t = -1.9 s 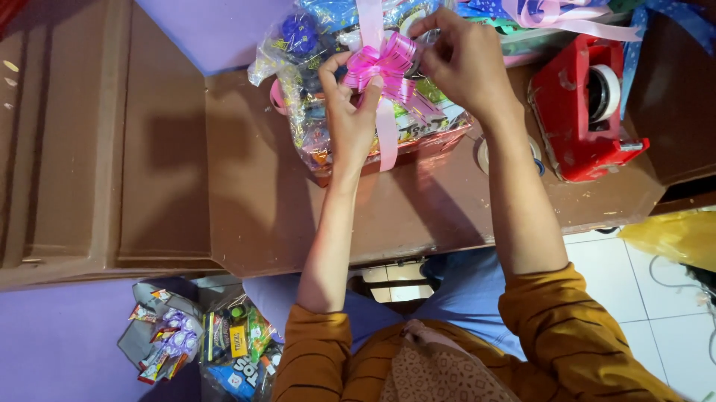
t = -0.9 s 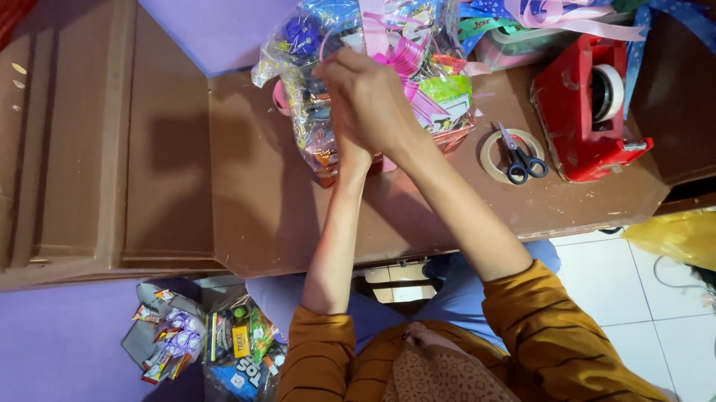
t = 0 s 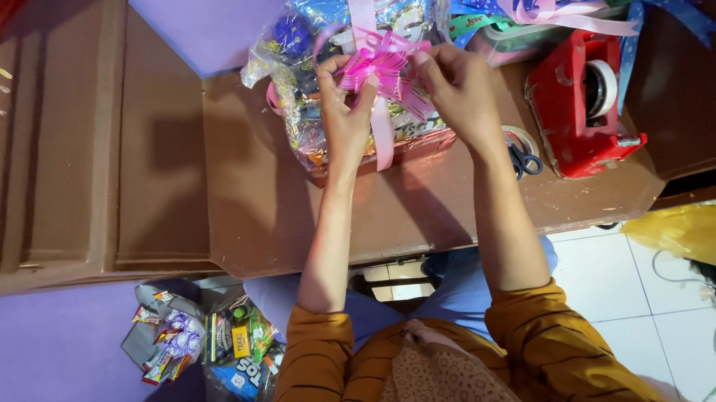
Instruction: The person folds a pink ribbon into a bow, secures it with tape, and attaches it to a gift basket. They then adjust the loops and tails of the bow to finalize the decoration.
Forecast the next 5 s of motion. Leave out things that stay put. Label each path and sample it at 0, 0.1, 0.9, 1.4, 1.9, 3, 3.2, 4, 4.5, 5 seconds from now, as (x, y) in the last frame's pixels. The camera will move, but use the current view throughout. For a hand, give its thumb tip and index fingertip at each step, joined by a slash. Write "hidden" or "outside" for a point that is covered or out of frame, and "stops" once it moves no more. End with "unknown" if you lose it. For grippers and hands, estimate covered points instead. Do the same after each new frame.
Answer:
left hand: (375, 80)/(351, 61) (375, 80)/(353, 61) (373, 80)/(354, 63) (372, 81)/(353, 66) (374, 80)/(356, 66) (374, 82)/(354, 67) (371, 82)/(353, 64) (369, 78)/(354, 60) (318, 104)/(330, 101) (312, 103)/(287, 74)
right hand: (417, 54)/(412, 78) (420, 55)/(412, 72) (361, 70)/(378, 35) (508, 20)/(500, 34) (528, 63)/(520, 60) (417, 85)/(423, 72) (369, 81)/(388, 55) (373, 74)/(371, 63) (374, 74)/(371, 56) (378, 75)/(383, 64)

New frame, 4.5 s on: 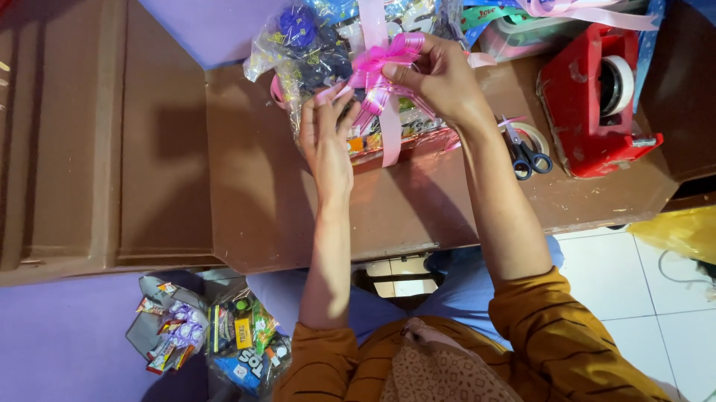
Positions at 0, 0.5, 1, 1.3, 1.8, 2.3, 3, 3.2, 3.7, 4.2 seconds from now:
pink ribbon bow: (381, 65) (384, 66) (382, 67) (382, 64) (380, 59) (380, 54) (379, 58) (379, 59) (379, 101) (401, 184)
left hand: (323, 100)/(335, 96) (317, 99)/(291, 68) (274, 187)/(270, 174) (268, 221)/(253, 218) (370, 95)/(329, 72) (378, 70)/(380, 62) (376, 70)/(378, 68) (377, 70)/(380, 66) (376, 114)/(364, 119) (405, 190)/(391, 189)
right hand: (382, 69)/(379, 50) (385, 70)/(391, 59) (385, 71)/(390, 58) (384, 68)/(390, 55) (382, 68)/(390, 44) (380, 68)/(391, 48) (513, 124)/(517, 99) (492, 73)/(489, 63) (406, 127)/(425, 77) (408, 191)/(418, 175)

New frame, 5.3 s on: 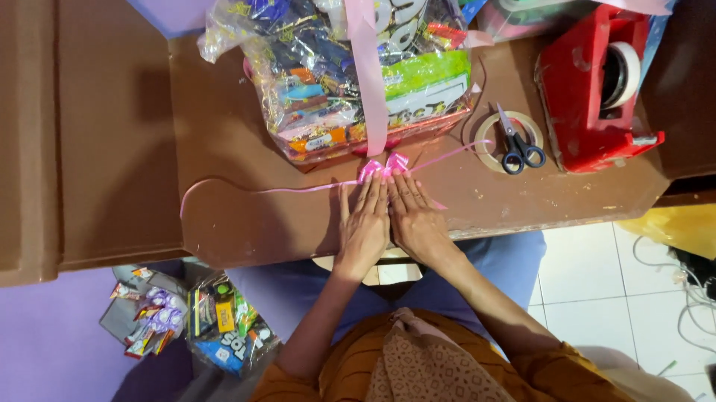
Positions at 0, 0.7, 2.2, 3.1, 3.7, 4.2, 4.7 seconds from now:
pink ribbon bow: (385, 171) (371, 179) stops
piece of clear tape: hidden hidden (644, 118) (641, 147) (637, 150) stops
left hand: (384, 215)/(385, 180) (475, 204)/(484, 177) (625, 151)/(649, 121) (608, 147)/(649, 134) (614, 150)/(649, 135) (615, 151)/(645, 134) (604, 150)/(643, 136)
right hand: (392, 214)/(388, 179) (485, 190)/(488, 173) (659, 133)/(649, 139) (629, 153)/(631, 151) (628, 152)/(631, 153) (633, 150)/(633, 156) (632, 155)/(634, 159)

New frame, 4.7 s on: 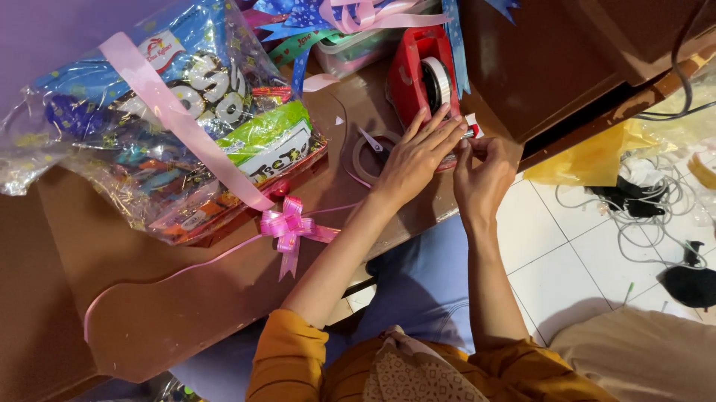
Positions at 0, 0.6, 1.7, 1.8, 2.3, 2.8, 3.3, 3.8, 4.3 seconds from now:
pink ribbon bow: (288, 226) (288, 226) (298, 221) (299, 219) (304, 210) (250, 141) (225, 116) stops
piece of clear tape: (467, 140) (435, 153) (290, 229) (292, 228) (295, 228) (237, 171) (206, 148) (206, 148) (195, 148)
left hand: (445, 144)/(466, 124) (418, 146)/(433, 121) (260, 242)/(247, 235) (268, 242)/(244, 236) (263, 245)/(245, 232) (196, 195)/(163, 179) (178, 166)/(122, 151) (185, 156)/(138, 144) (185, 151)/(141, 140)
right hand: (466, 141)/(469, 144) (435, 154)/(439, 157) (284, 238)/(289, 222) (288, 236)/(292, 221) (292, 235)/(300, 219) (236, 175)/(259, 157) (207, 149)/(228, 130) (208, 150)/(225, 125) (204, 151)/(202, 148)

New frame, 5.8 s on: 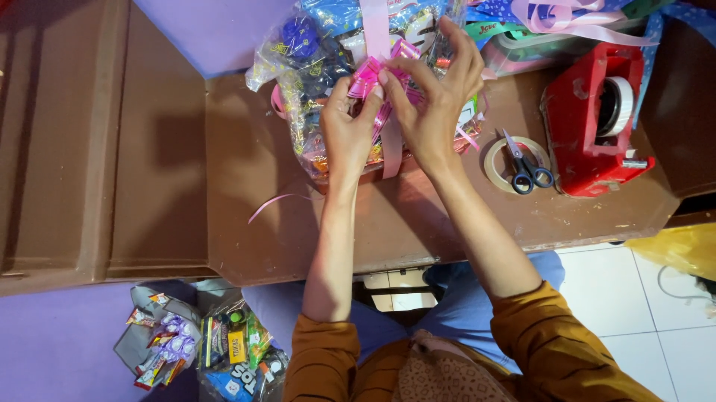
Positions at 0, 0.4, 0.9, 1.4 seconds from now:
right hand: (382, 68)/(388, 65) (383, 64)/(391, 64) (381, 53)/(409, 29) (382, 63)/(412, 36)

